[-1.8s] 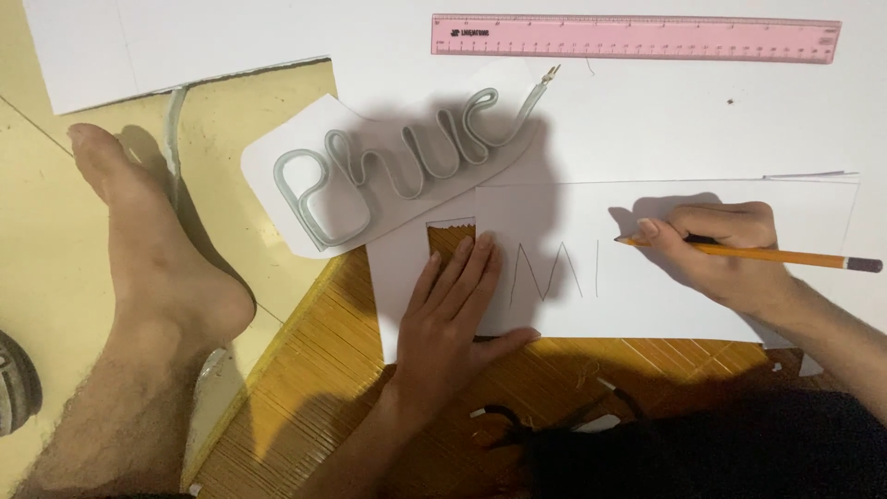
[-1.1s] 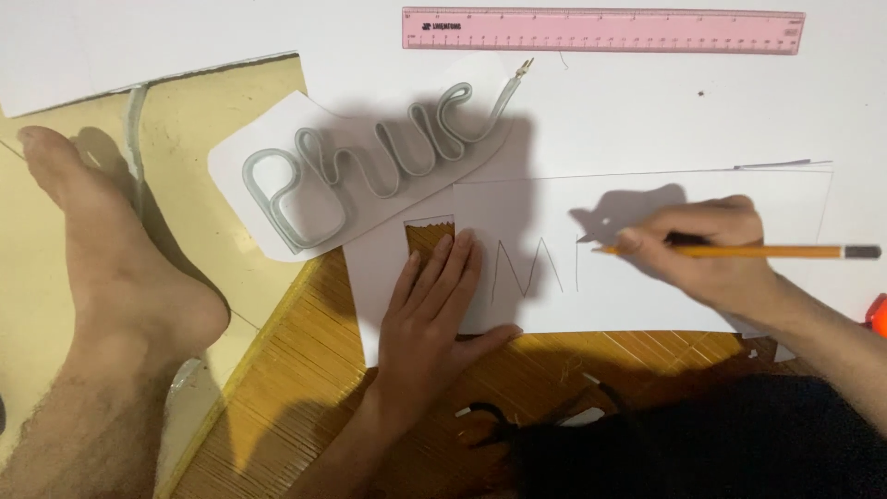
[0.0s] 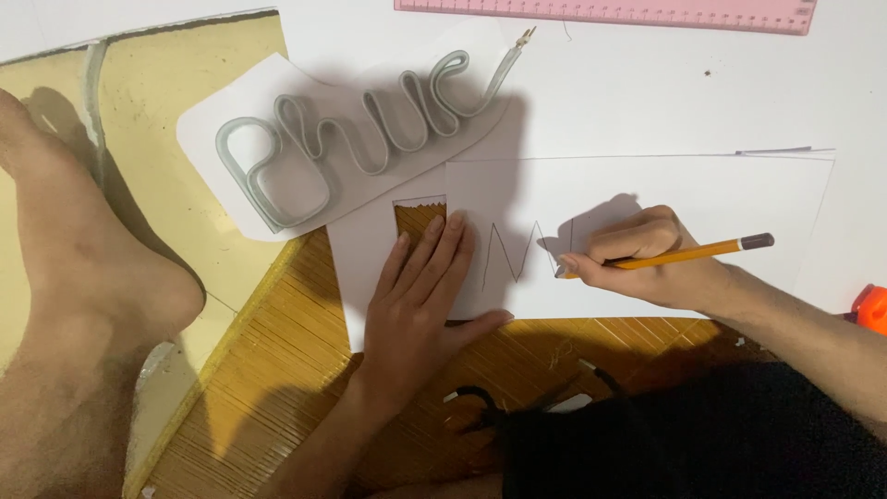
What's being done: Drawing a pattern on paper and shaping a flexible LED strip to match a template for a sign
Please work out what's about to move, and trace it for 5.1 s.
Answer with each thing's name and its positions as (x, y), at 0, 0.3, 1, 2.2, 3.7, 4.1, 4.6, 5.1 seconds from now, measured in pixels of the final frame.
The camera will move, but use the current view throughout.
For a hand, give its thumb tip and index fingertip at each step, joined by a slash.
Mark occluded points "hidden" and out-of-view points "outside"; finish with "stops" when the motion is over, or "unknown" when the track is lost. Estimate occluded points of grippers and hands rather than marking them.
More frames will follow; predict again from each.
orange pencil: (665, 258) (664, 260) (667, 258) (678, 247) (709, 208) (704, 209) stops
right hand: (571, 271)/(592, 291) (566, 272)/(611, 298) (573, 269)/(615, 296) (587, 268)/(626, 284) (608, 207)/(616, 230) (605, 206)/(610, 225) (601, 205)/(620, 229) (601, 204)/(617, 229)

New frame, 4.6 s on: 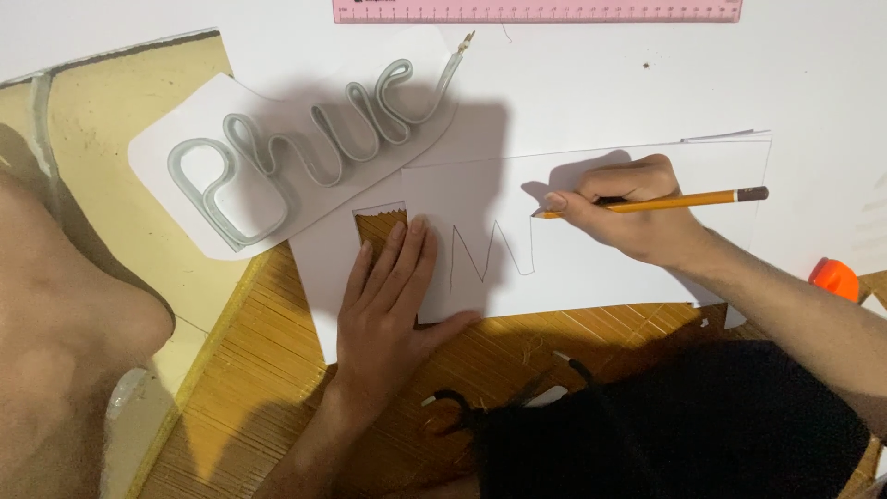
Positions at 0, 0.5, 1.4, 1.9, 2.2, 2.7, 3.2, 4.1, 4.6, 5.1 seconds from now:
orange pencil: (651, 204) (651, 206) (653, 207) (660, 212) (661, 217) (663, 221) (661, 225) (647, 229) stops
right hand: (557, 207)/(578, 229) (557, 206)/(575, 229) (560, 204)/(585, 232) (565, 207)/(590, 237) (566, 211)/(601, 246) (569, 222)/(607, 251) (567, 235)/(609, 259) (561, 253)/(604, 274) stops

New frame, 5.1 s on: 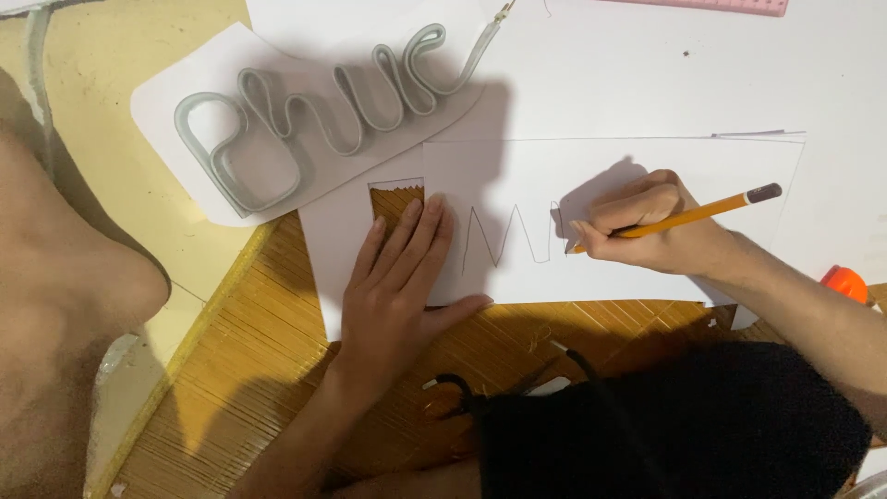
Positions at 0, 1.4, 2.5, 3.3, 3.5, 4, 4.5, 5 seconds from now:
orange pencil: (675, 220) (701, 198) (708, 203) (701, 210) (697, 212) (697, 222) (699, 229) (716, 220)
right hand: (580, 236)/(622, 263) (605, 176)/(632, 221) (603, 181)/(636, 224) (602, 203)/(642, 241) (599, 209)/(639, 246) (597, 224)/(633, 258) (601, 232)/(648, 261) (619, 212)/(665, 250)

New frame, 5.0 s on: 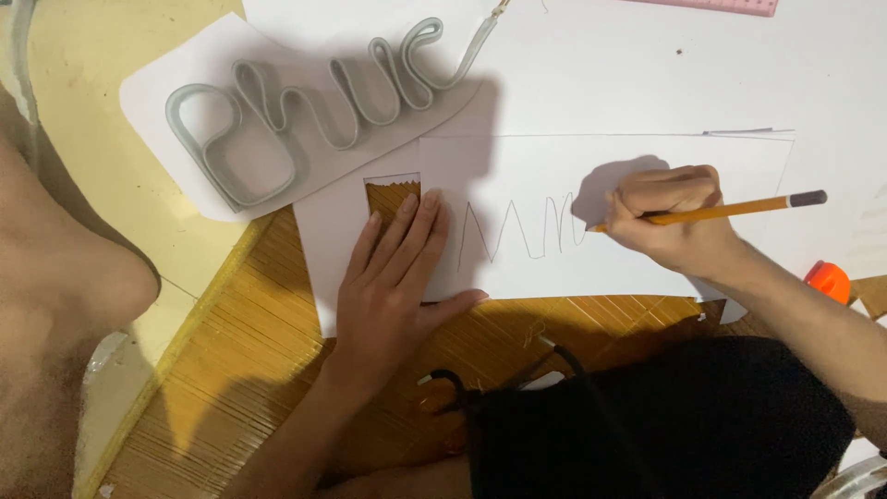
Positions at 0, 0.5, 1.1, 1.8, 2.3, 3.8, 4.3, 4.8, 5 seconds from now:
orange pencil: (707, 213) (727, 189) (722, 181) (720, 202) (716, 212) (732, 200) (719, 197) outside outside
white rectangular card with pencil lettering: (599, 218) (597, 218) (597, 212) (599, 215) (602, 218) (602, 215) (599, 215) (597, 238) (601, 233)
left hand: (485, 291)/(446, 212) (483, 293)/(446, 210) (486, 295)/(445, 212) (485, 292)/(448, 211) (486, 291)/(449, 210) (486, 290)/(447, 209) (485, 291)/(444, 208) (480, 309)/(411, 215) (463, 267)/(382, 229)
right hand: (611, 208)/(657, 245) (633, 170)/(658, 219) (631, 164)/(655, 207) (626, 189)/(668, 224) (618, 216)/(671, 247) (633, 199)/(681, 232) (627, 212)/(677, 228) (765, 229)/(771, 245) (799, 291)/(797, 339)

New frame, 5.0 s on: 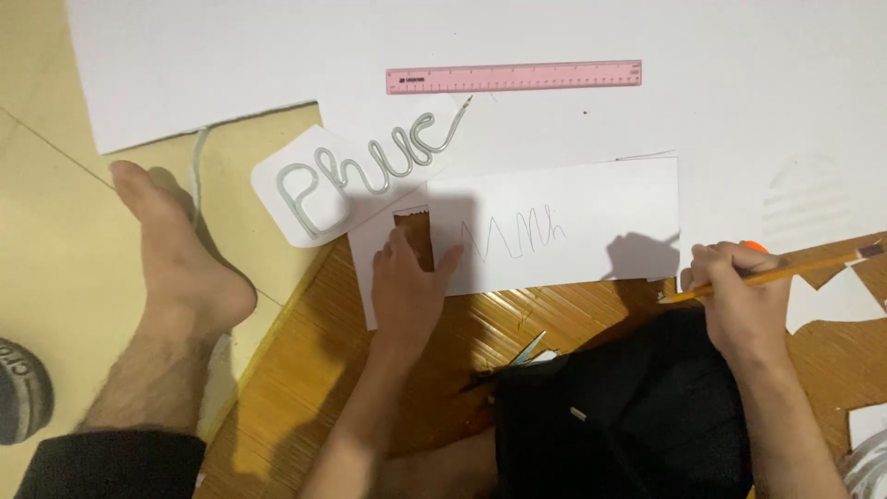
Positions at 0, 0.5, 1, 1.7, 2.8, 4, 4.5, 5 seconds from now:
orange pencil: (773, 274) (855, 333) (799, 410) (789, 419) (762, 466) (816, 461) (787, 436) outside
white rectangular card with pencil lettering: (554, 226) (560, 211) outside hidden outside (587, 292) (582, 291) (594, 274)
left hand: (462, 251)/(411, 235) (558, 263)/(585, 226) outside outside outside (426, 292)/(449, 277) (429, 296)/(424, 266) (420, 272)/(416, 246)
right hand: (701, 256)/(703, 289) outside/(768, 294) (801, 341)/(729, 367) (757, 347)/(723, 359) (720, 387)/(678, 386) (753, 375)/(775, 394) (744, 357)/(766, 379) (812, 397)/(822, 428)

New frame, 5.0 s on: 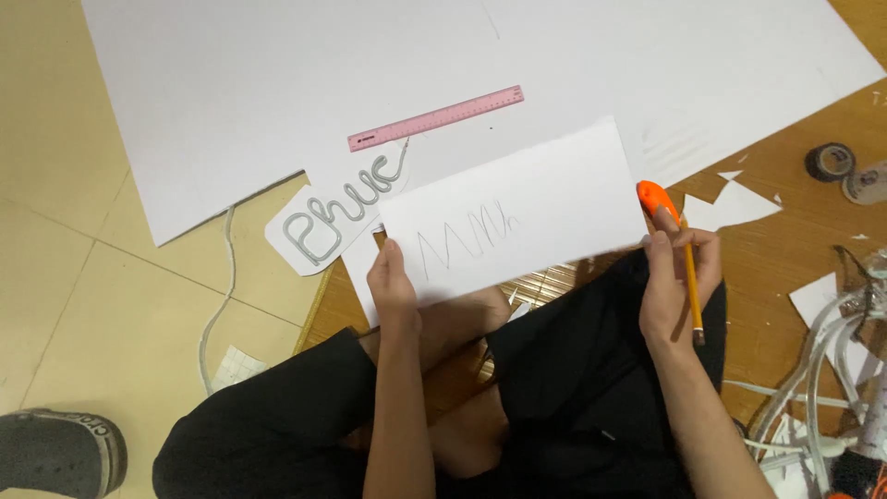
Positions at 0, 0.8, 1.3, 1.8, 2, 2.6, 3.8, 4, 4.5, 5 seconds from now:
orange pencil: (692, 283) (707, 304) (793, 322) (752, 368) (758, 353) (778, 332) (786, 309) stops
white rectangular card with pencil lettering: (510, 215) (518, 170) (519, 179) stops
long tangled white LED strip: (818, 388) (818, 388) (818, 388) (818, 388) (818, 388) (818, 388) outside outside outside outside
left hand: (389, 241)/(392, 237) (441, 162)/(427, 155) (520, 409)/(522, 406) (608, 216)/(607, 226) (623, 238)/(622, 249) (624, 244)/(621, 226) (605, 219)/(601, 225) (606, 202)/(595, 211) (663, 191)/(620, 202) (653, 182)/(615, 209)
right hand: (659, 232)/(675, 250) (668, 261)/(677, 275) (773, 272)/(780, 279) (757, 369)/(761, 343) (759, 357)/(760, 337) (735, 356)/(756, 332) (757, 420)/(766, 425) (783, 432)/(791, 436) outside/(863, 496) outside

